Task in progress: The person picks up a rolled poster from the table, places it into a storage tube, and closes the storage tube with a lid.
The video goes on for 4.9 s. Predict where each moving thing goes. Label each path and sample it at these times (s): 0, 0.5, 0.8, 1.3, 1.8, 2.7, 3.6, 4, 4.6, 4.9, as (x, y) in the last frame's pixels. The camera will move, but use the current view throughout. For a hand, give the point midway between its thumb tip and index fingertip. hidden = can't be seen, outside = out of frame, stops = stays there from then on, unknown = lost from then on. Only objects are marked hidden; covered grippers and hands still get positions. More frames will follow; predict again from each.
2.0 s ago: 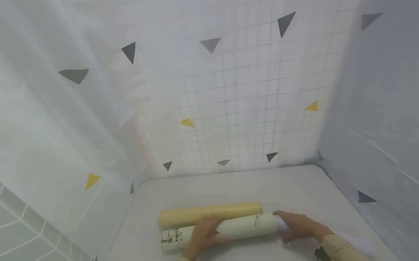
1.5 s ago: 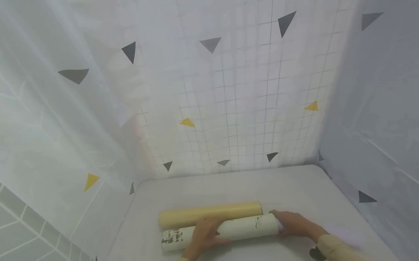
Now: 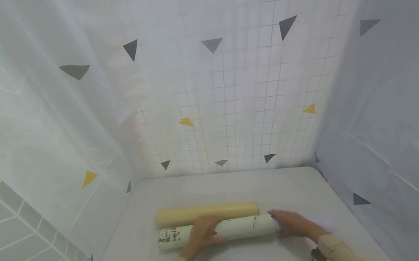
rolled white poster: (295, 225) (287, 225) (283, 225) stops
right hand: (277, 226) (290, 229) (282, 227) (273, 225) (280, 228) (281, 230) (288, 232) (277, 227) (283, 228) (284, 227)

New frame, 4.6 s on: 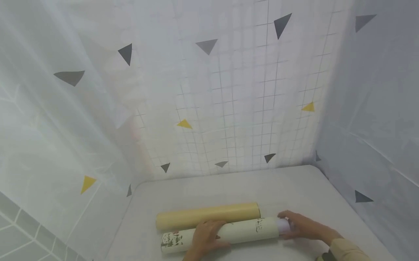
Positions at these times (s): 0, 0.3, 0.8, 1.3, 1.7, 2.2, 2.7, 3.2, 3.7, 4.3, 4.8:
round gold metal lid: hidden hidden hidden hidden hidden hidden hidden (311, 250) (308, 247) (305, 241) (303, 234)
right hand: (285, 228) (286, 228) (279, 225) (276, 224) (276, 225) (300, 237) (311, 247) (305, 238) (306, 237) (307, 242) (304, 235)

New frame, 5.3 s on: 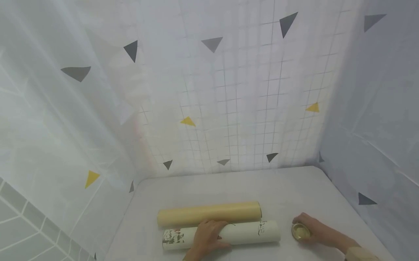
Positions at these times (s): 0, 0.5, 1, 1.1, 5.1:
round gold metal lid: (301, 233) (294, 229) (289, 222) (289, 220) hidden
right hand: (301, 233) (292, 229) (289, 223) (288, 221) unknown

